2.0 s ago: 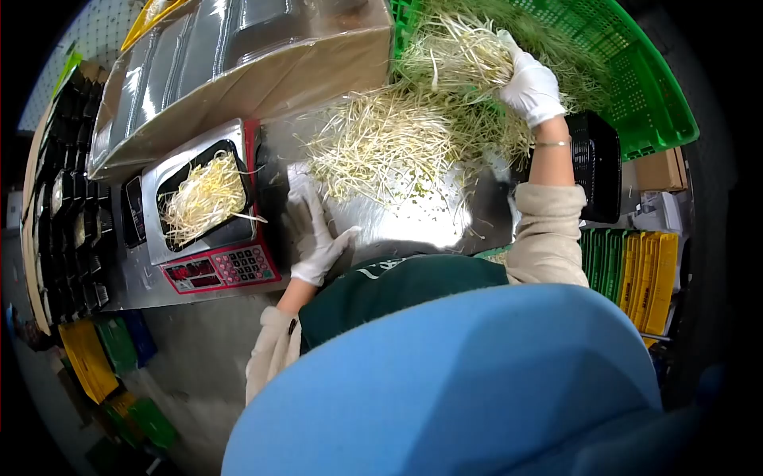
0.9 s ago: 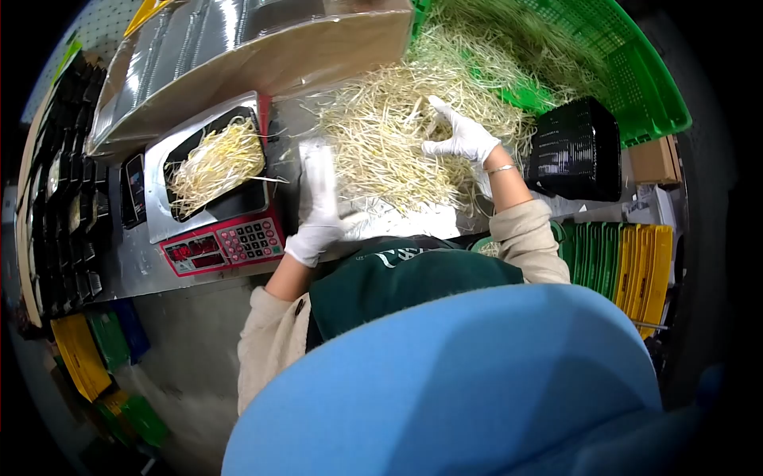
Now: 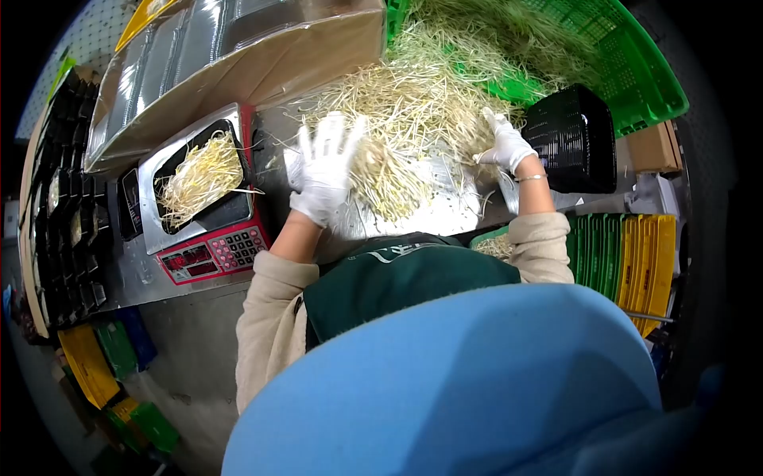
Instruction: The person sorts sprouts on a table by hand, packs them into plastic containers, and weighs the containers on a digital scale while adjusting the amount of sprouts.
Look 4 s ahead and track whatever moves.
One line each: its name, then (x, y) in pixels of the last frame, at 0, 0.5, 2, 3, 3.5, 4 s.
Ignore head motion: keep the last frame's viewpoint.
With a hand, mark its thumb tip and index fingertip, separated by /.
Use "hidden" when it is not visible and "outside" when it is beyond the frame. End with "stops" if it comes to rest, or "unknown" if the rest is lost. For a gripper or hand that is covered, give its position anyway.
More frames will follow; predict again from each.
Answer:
loose bunch of bean sprouts: (399, 149) (365, 163) (376, 163) (371, 143) (355, 136) (371, 192)
left hand: (348, 166)/(359, 125) (368, 171)/(352, 157) (353, 170)/(351, 145) (321, 162)/(304, 130) (344, 177)/(349, 171) (383, 219)/(368, 163)
right hand: (486, 148)/(486, 111) (367, 173)/(373, 147) (400, 143)/(396, 126) (392, 136)/(402, 104) (351, 162)/(377, 106) (378, 205)/(360, 172)

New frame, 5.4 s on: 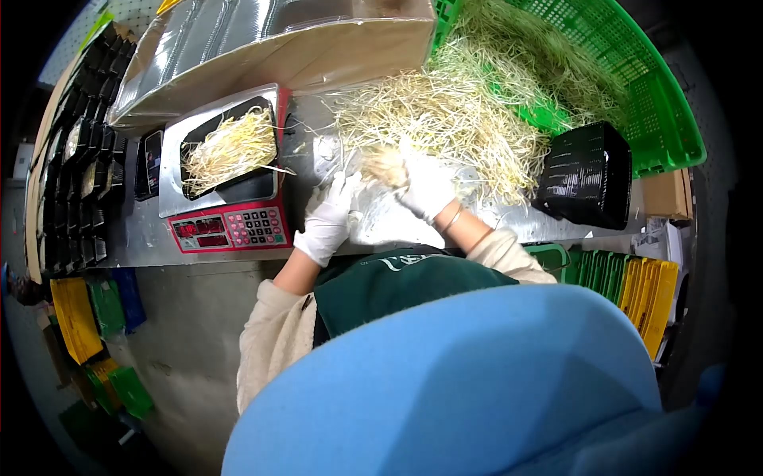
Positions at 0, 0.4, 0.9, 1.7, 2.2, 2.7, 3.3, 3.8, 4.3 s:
black plastic tray: (229, 149) (229, 149) (217, 157) (226, 158) (220, 155) (201, 161) (197, 168) (210, 154) (207, 163)
loose bunch of bean sprouts: (385, 167) (407, 119) (208, 160) (231, 155) (232, 152) (205, 160) (201, 170) (222, 151) (214, 161)
left hand: (357, 209)/(358, 180) (242, 230)/(244, 211) (180, 136)/(181, 105) (232, 173)/(201, 121) (230, 171)/(211, 121) (202, 183)/(188, 129) (226, 189)/(202, 131) (226, 176)/(208, 121) (224, 185)/(201, 127)
right hand: (394, 193)/(404, 143) (397, 148)/(402, 116) (226, 174)/(203, 130) (258, 166)/(235, 114) (276, 122)/(257, 98) (387, 159)/(388, 122) (205, 166)/(194, 128) (251, 169)/(223, 118) (231, 150)/(233, 137)

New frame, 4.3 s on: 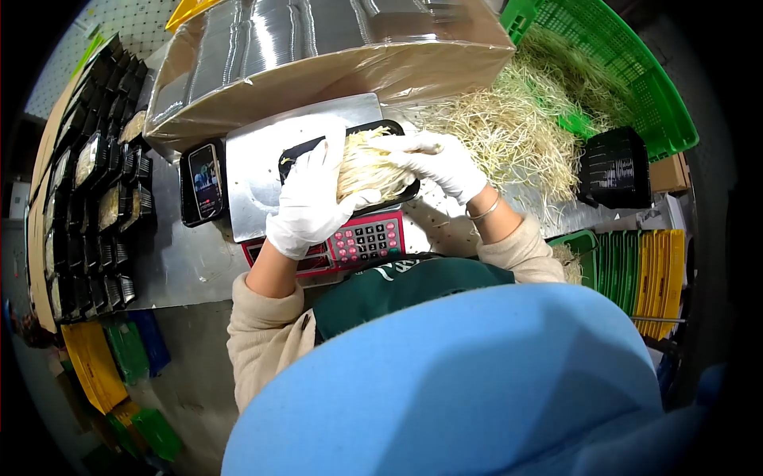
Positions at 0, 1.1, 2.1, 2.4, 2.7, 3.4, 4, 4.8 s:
clear plastic lid: hidden hidden hidden (394, 20) outside (319, 18) (344, 50) hidden
clear plastic lid: hidden hidden hidden hidden outside (303, 13) (309, 16) (300, 25)
loose bunch of bean sprouts: (367, 167) (345, 172) (365, 159) (360, 164) (361, 163) (348, 174) stops
left hand: (370, 194)/(340, 127) (365, 200)/(325, 130) (368, 195)/(333, 124) (367, 199)/(332, 128) (367, 195)/(332, 128) (365, 219)/(313, 122) (226, 236)/(202, 217) (146, 160)/(150, 147)
right hand: (395, 155)/(383, 142) (355, 164)/(357, 104) (405, 30)/(400, 8) (411, 29)/(410, 14) outside outside (378, 8)/(375, 5) (354, 90)/(369, 97)

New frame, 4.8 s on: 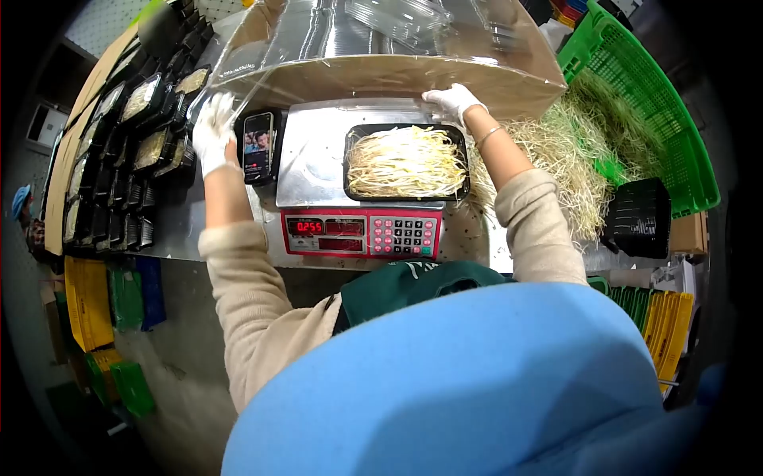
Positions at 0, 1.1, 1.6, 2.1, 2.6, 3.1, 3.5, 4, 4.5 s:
black plastic tray: (407, 162) (407, 162) (406, 168) (406, 169) (419, 174) (384, 153) (392, 148) (377, 149) (374, 151)
clear plastic lid: hidden (401, 155) (407, 165) (407, 166) (419, 175) (384, 153) (393, 148) (377, 149) (373, 148)
loose bunch of bean sprouts: (407, 162) (407, 162) (406, 167) (406, 168) (419, 175) (384, 153) (393, 148) (377, 149) (367, 160)
left hand: (208, 108)/(213, 97) (339, 148)/(349, 129) (360, 131)/(361, 121) (358, 136)/(359, 127) (407, 192)/(403, 206) (385, 176)/(396, 184) (413, 167)/(426, 177) (340, 125)/(344, 116) (389, 194)/(403, 222)
right hand: (420, 94)/(430, 104) (480, 150)/(475, 119) (448, 127)/(443, 124) (445, 127)/(442, 128) (395, 89)/(418, 106) (422, 106)/(433, 129) (420, 104)/(431, 117) (389, 93)/(410, 102) (334, 117)/(364, 122)

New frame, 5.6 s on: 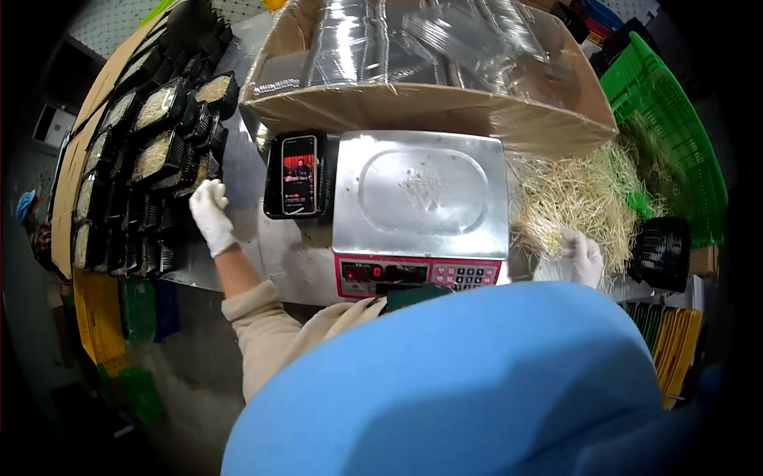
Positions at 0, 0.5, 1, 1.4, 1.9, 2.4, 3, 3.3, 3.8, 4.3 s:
black plastic tray: hidden (668, 240) (696, 244) (530, 196) (507, 201) (566, 238) (478, 189) stops
handful of bean sprouts: hidden hidden hidden (607, 232) (555, 200) (569, 239) (480, 195) stops
left hand: (204, 182)/(206, 181) (543, 278)/(544, 274) (552, 283)/(550, 280) (510, 218)/(500, 197) (479, 223)/(463, 198) (558, 243)/(548, 219) (444, 207)/(428, 196) (557, 269)/(557, 250) (517, 287)/(531, 265) (523, 276)/(542, 258)
right hand: (579, 235)/(570, 232) (681, 245)/(677, 244) (686, 257)/(689, 257) (590, 241)/(612, 196) (579, 222)/(572, 205) (619, 240)/(633, 206) (588, 251)/(581, 224) (573, 239)/(569, 229) (574, 228)/(570, 216) (582, 228)/(586, 213)

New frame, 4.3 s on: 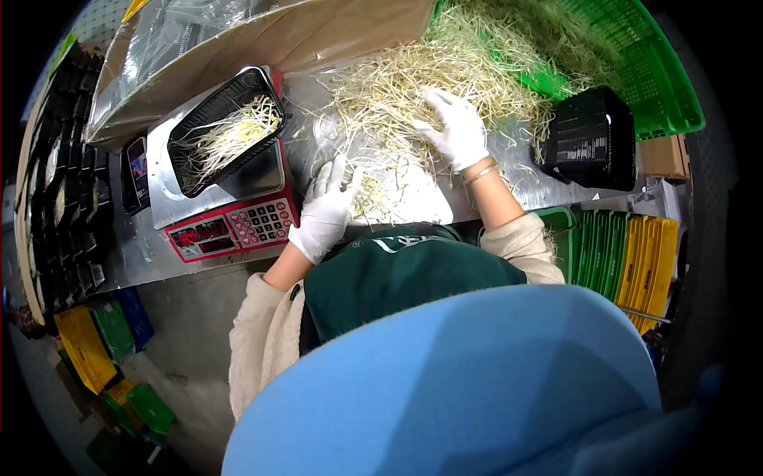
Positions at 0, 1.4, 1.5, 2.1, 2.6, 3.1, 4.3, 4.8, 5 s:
black plastic tray: (227, 131) (227, 131) (227, 131) (227, 131) (227, 131) (227, 131) (370, 151) (228, 145) (239, 144)
handful of bean sprouts: (232, 136) (232, 136) (232, 136) (232, 136) (232, 136) (232, 136) (363, 155) (233, 144) (246, 144)
left hand: (342, 199)/(360, 171) (336, 226)/(354, 196) (343, 208)/(356, 174) (364, 152)/(368, 115) (339, 168)/(359, 140) (354, 194)/(358, 172) (336, 162)/(330, 110) (198, 187)/(179, 156) (210, 180)/(191, 144)
right hand: (421, 121)/(424, 101) (426, 143)/(426, 105) (419, 150)/(436, 102) (482, 148)/(476, 128) (461, 129)/(460, 114) (388, 196)/(393, 132) (377, 174)/(382, 110) (441, 80)/(433, 22) (442, 93)/(426, 40)

